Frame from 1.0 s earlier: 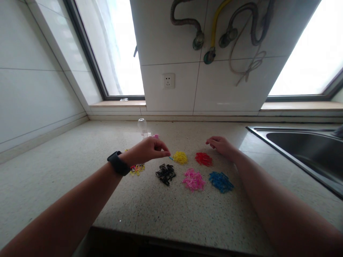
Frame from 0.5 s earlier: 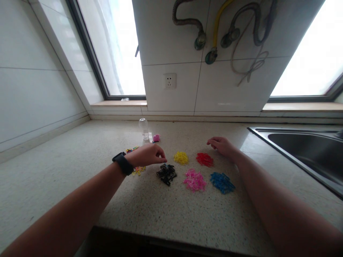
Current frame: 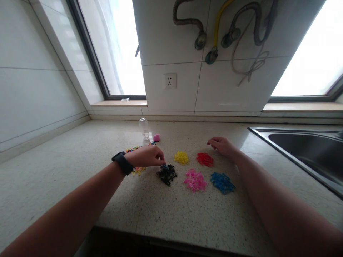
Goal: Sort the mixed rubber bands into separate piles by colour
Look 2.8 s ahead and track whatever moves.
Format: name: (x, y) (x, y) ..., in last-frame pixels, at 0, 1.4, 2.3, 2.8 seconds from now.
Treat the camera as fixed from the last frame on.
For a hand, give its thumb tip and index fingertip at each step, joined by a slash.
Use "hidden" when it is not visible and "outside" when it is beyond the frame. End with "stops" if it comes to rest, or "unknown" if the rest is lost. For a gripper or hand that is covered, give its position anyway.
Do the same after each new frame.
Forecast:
blue rubber band: (164, 166) (210, 181) (223, 178) hidden
left hand: (166, 164)/(163, 165) (210, 183)/(205, 184) (225, 175)/(223, 172) (219, 172)/(215, 171)

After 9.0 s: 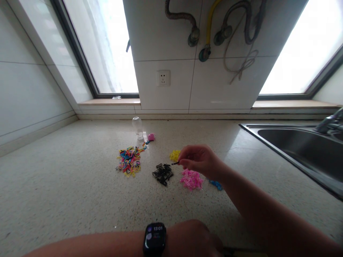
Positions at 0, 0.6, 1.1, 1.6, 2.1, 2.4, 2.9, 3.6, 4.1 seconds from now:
black rubber band: (175, 163) (178, 162) (176, 159) (183, 156) (181, 154) (172, 164) (170, 183) hidden hidden
right hand: (178, 164)/(179, 163) (178, 161)/(178, 162) (180, 155)/(180, 159) (185, 147)/(184, 156) (182, 147)/(182, 156) (174, 159)/(176, 164) (168, 176)/(172, 177) (176, 187)/(172, 187) (176, 188)/(169, 191)

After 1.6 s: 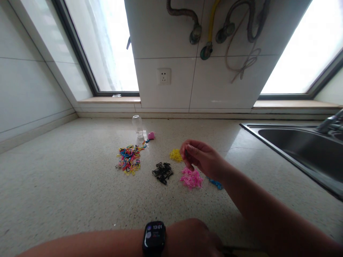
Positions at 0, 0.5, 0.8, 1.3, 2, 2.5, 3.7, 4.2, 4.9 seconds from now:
black rubber band: (183, 154) (182, 152) (172, 163) (170, 181) hidden hidden hidden hidden hidden
right hand: (186, 146)/(184, 154) (183, 146)/(183, 155) (174, 158)/(176, 163) (168, 174)/(172, 175) (175, 185)/(172, 186) (176, 187)/(169, 190) (175, 183)/(165, 183) (207, 137)/(202, 138) (207, 139)/(203, 140)

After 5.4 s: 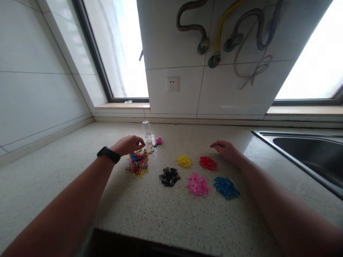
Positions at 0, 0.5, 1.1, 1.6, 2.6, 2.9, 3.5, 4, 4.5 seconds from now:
yellow rubber band: hidden hidden (146, 151) (163, 144) (184, 145) (184, 147) hidden hidden hidden
left hand: (146, 146)/(145, 147) (145, 152)/(146, 151) (147, 150)/(145, 151) (162, 147)/(160, 149) (183, 143)/(182, 149) (183, 145)/(182, 150) (180, 152)/(178, 153) (176, 154)/(176, 155) (173, 154)/(176, 155)

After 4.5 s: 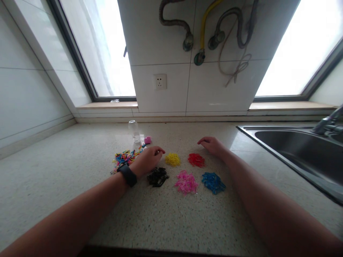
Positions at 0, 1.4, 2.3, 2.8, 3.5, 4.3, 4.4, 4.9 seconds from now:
blue rubber band: hidden hidden hidden hidden (141, 150) (143, 147) (144, 147) (186, 144)
left hand: (162, 153)/(165, 154) (208, 250)/(212, 245) outside unknown
right hand: (201, 143)/(198, 145) (201, 144)/(198, 145) (199, 141)/(195, 141) (154, 147)/(150, 147) (144, 149)/(142, 151) (146, 152)/(145, 152) (148, 151)/(147, 151) (188, 148)/(188, 149)

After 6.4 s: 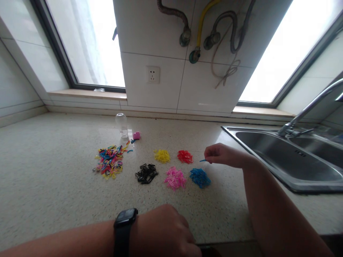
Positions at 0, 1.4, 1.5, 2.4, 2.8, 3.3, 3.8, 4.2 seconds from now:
yellow rubber band: hidden hidden hidden hidden hidden hidden (114, 146) (128, 145)
left hand: outside/(183, 256) outside outside (111, 145)/(111, 146) (107, 152)/(107, 150) (111, 152)/(110, 150) (115, 146)/(113, 146) (129, 142)/(124, 144)
right hand: (207, 162)/(208, 163) (199, 157)/(206, 161) (199, 153)/(205, 157) (199, 149)/(207, 153) stops

